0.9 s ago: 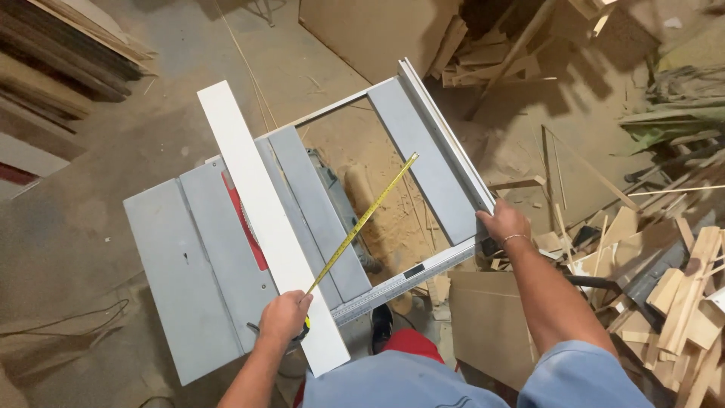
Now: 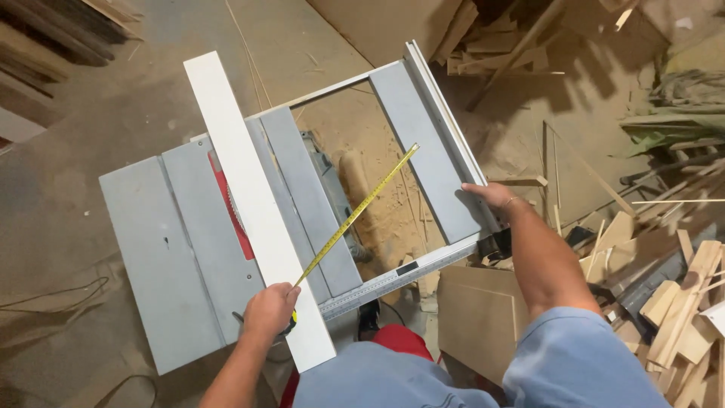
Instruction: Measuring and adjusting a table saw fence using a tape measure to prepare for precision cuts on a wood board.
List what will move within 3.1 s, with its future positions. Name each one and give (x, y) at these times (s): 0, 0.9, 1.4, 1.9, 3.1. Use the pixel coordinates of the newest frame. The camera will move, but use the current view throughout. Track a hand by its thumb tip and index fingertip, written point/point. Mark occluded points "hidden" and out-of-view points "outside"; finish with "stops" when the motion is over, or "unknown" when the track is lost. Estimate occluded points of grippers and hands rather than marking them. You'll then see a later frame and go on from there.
aluminum table saw fence: (449, 121) (453, 139) (455, 134) (451, 127) (450, 125)
right hand: (460, 186)/(479, 190) (531, 235)/(502, 228) (553, 243)/(519, 241) (478, 206)/(497, 210) (475, 204)/(494, 206)

